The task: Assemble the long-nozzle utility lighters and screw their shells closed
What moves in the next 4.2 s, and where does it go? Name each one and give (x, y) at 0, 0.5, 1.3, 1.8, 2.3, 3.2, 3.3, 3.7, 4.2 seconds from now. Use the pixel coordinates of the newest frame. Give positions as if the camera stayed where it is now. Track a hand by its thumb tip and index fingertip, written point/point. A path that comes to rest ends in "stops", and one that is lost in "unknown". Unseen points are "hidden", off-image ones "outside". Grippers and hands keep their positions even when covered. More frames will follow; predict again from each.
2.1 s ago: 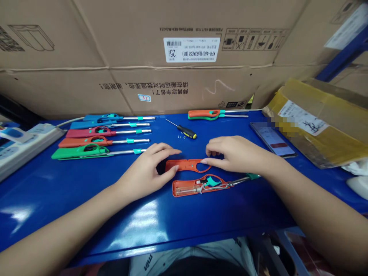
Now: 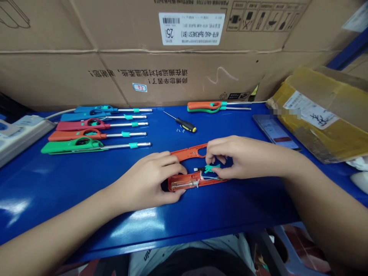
orange lighter shell cover: (191, 153) (191, 153) (189, 149) (188, 149) (188, 149) (188, 149) (187, 149) (188, 147) (190, 141)
clear gas tank: (185, 184) (185, 183) (184, 183) (176, 161) (178, 162) (171, 161) (171, 161) (172, 160) (174, 164)
teal plastic trigger: (211, 169) (209, 170) (205, 162) (202, 157) stops
metal nozzle with wired igniter: hidden hidden hidden (236, 173) (251, 171) (230, 152) (221, 158) stops
left hand: (180, 188)/(185, 179) (183, 188)/(186, 179) (183, 186)/(182, 184) (178, 164)/(176, 162) (182, 191)/(183, 180) (175, 166)/(175, 154) (173, 166)/(175, 156) (174, 163)/(176, 159) (177, 169)/(177, 160)
right hand: (219, 169)/(212, 169) (215, 171)/(216, 173) (205, 176)/(207, 175) (208, 163)/(210, 164) (233, 172)/(238, 172) (216, 157)/(215, 155) (212, 149)/(209, 149) (206, 146)/(208, 147) (208, 145)/(208, 145)

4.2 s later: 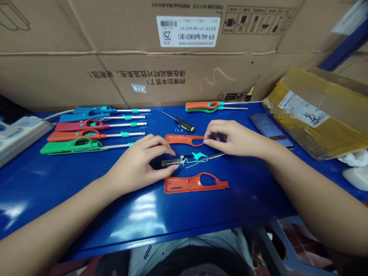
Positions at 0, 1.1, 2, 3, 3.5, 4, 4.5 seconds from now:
teal plastic trigger: (199, 156) (183, 163) (182, 162) (190, 155) (211, 148) (210, 151) (207, 152)
metal nozzle with wired igniter: (219, 155) (220, 153) (221, 155) (220, 156) (219, 157) (220, 160) (232, 168)
left hand: (176, 168)/(176, 159) (183, 169)/(187, 159) (183, 169)/(185, 160) (190, 165)/(193, 151) (186, 157)/(186, 155) (191, 153)/(192, 153) (194, 167)/(198, 166)
right hand: (206, 144)/(206, 144) (193, 161)/(193, 161) (194, 166)/(199, 170) (190, 163)/(194, 160) (211, 152)/(212, 150) (211, 156)/(212, 154) (207, 158)/(208, 156)

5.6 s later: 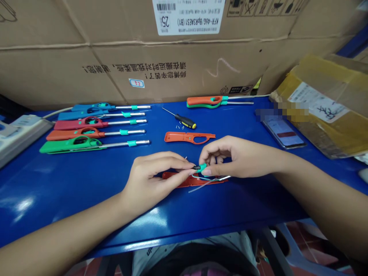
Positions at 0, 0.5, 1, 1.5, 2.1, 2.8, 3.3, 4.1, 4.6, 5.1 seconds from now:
orange lighter shell base: (194, 181) (194, 181) (194, 181) (194, 181) (193, 178) (194, 174) stops
teal plastic trigger: (202, 168) (200, 164) (203, 172) (205, 175) (204, 174) (204, 170) (204, 166) (202, 168) stops
metal nozzle with wired igniter: (226, 177) (224, 175) (222, 180) (241, 180) (232, 174) (232, 174) (232, 174) hidden hidden hidden
left hand: (193, 172)/(195, 172) (191, 168)/(196, 165) (191, 172)/(198, 170) (191, 174)/(199, 171) (193, 185)/(201, 172) (192, 181)/(197, 171) stops
right hand: (203, 175)/(203, 174) (200, 173)/(201, 170) (202, 178)/(203, 177) (200, 172)/(205, 178) (197, 174)/(201, 172) (197, 170)/(201, 165) (198, 165)/(201, 161) (199, 166)/(202, 166) (201, 165)/(202, 167) (200, 163)/(204, 166)

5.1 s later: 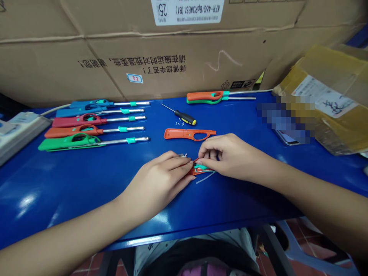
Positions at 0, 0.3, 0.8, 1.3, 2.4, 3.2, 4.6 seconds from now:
right hand: (200, 160)/(204, 163) (206, 165)/(210, 164) (205, 166)/(208, 167) (217, 168)/(222, 166) (221, 161)/(228, 163) (223, 163)/(229, 163) (212, 163)/(217, 165)

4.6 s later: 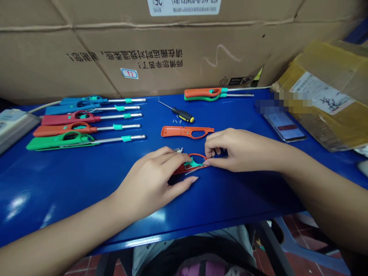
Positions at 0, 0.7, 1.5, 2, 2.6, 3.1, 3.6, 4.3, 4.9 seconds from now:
clear gas tank: (177, 151) (177, 151) (177, 151) (177, 151) (177, 151) (177, 151) (173, 152) (169, 154) (179, 158)
teal plastic trigger: (194, 163) (193, 164) (192, 164) (192, 164) (190, 164) (192, 164) (198, 159) (205, 159) (206, 159)
metal nozzle with wired igniter: hidden (221, 160) hidden hidden (215, 163) (215, 163) (219, 160) (243, 155) hidden
left hand: (193, 178)/(193, 162) (188, 172)/(192, 169) (189, 172)/(194, 170) (189, 173)/(194, 173) (188, 175)/(193, 172) (189, 176)/(195, 173) (185, 164)/(187, 154) (169, 158)/(173, 154) (177, 163)/(181, 161)
right hand: (210, 161)/(215, 163) (205, 163)/(204, 158) (201, 166)/(199, 160) (201, 165)/(198, 161) (196, 167)/(190, 160) (198, 167)/(191, 161) (204, 162)/(197, 157) (201, 165)/(198, 166) (202, 162)/(201, 164)

